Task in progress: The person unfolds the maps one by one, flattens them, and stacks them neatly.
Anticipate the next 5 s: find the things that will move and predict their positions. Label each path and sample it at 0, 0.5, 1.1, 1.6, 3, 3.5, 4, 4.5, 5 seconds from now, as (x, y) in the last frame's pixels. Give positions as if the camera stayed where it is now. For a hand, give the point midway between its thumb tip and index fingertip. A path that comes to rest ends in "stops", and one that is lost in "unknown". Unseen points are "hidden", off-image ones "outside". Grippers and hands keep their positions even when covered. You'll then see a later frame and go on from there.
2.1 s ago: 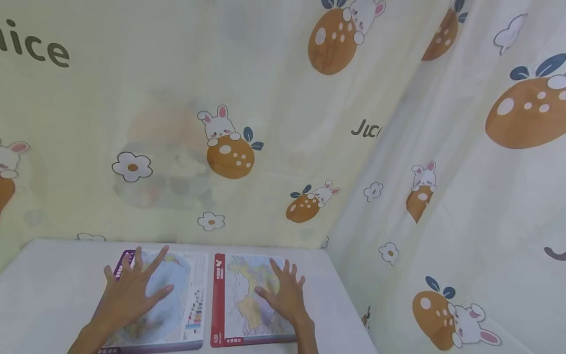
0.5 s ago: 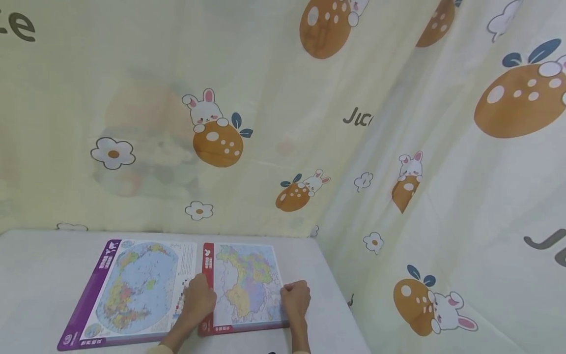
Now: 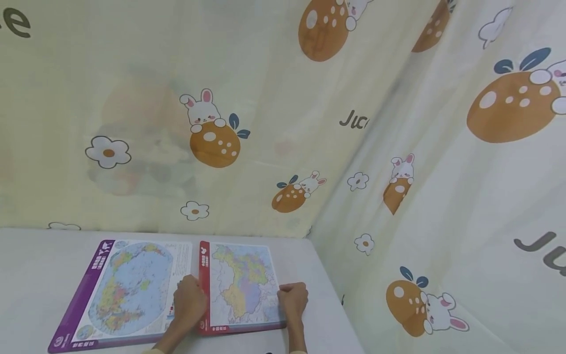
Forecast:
red-edged folding China map: (241, 285) (240, 283) (235, 281) (229, 278) (222, 274) (217, 274) stops
left hand: (213, 281) (209, 280) (200, 278) (189, 277) (145, 273) (128, 273) (118, 271) (113, 273) (109, 275)
right hand: (290, 286) (289, 284) (292, 279) (294, 276) (309, 276) (316, 279) (322, 282) (329, 285) (334, 284)

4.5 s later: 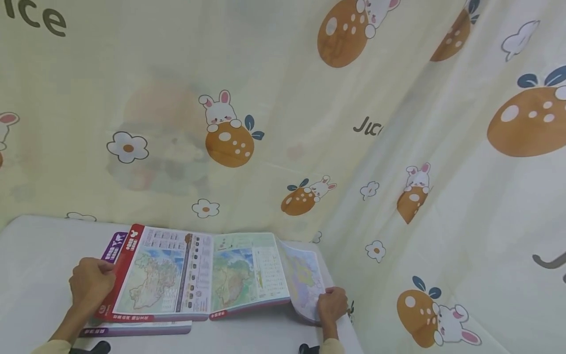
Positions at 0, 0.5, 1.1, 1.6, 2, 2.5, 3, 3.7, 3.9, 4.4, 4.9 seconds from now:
purple-edged folding world map: (114, 249) (114, 249) (114, 249) (114, 249) (114, 249) (114, 249) (114, 249) (95, 267) (96, 268) (92, 282) (90, 284)
left hand: (125, 265) (122, 267) (119, 270) (118, 271) (118, 272) (117, 274) (110, 258) (116, 252) (120, 247) (130, 239) (130, 242)
right hand: (335, 291) (340, 290) (342, 289) (341, 291) (341, 291) (344, 284) (312, 258) (251, 288) (248, 290) (244, 297) (246, 293)

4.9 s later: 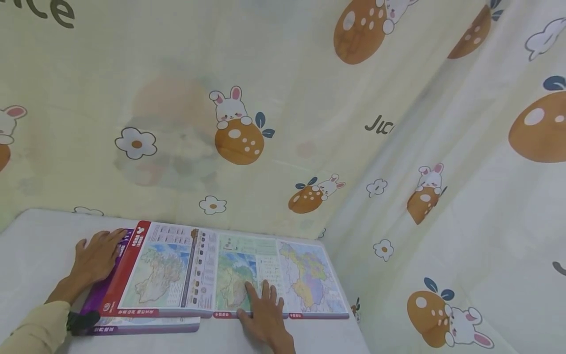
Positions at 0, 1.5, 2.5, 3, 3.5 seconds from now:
purple-edged folding world map: (104, 287) (133, 326) (126, 325) stops
left hand: (138, 238) (130, 256) (105, 278) (103, 293) (100, 296)
right hand: (253, 291) (253, 290) (256, 282) (220, 314) (212, 318)

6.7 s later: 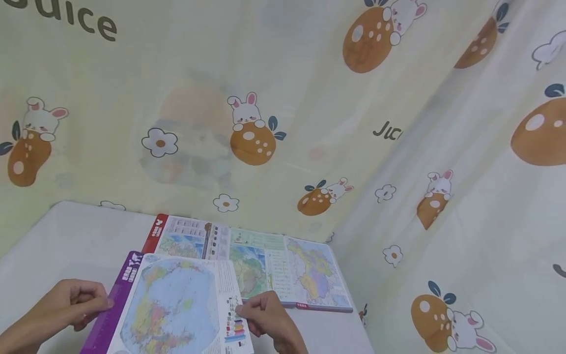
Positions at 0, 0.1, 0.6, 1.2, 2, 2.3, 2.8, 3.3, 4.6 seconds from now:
purple-edged folding world map: (174, 311) (179, 300) (195, 276) (208, 258) (216, 254) (217, 254) (217, 256) (220, 256) (230, 258)
left hand: (122, 301) (132, 295) (161, 267) (177, 249) (188, 245) (189, 245) (190, 249) (190, 250) (177, 247)
right hand: (253, 310) (253, 305) (257, 284) (263, 267) (266, 262) (266, 262) (267, 264) (269, 266) (295, 265)

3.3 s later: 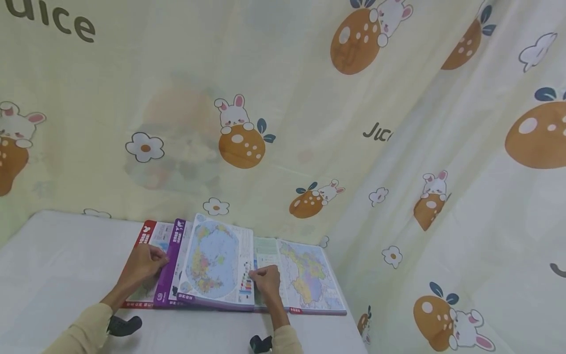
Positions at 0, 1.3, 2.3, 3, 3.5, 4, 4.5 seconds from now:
purple-edged folding world map: (210, 262) (221, 263) (228, 263) (227, 263) (229, 263) (232, 264) (234, 265)
left hand: (179, 257) (166, 254) (155, 254) (147, 254) stops
right hand: (262, 270) (288, 268) (303, 271) (317, 276) (331, 279) (339, 281) (342, 280)

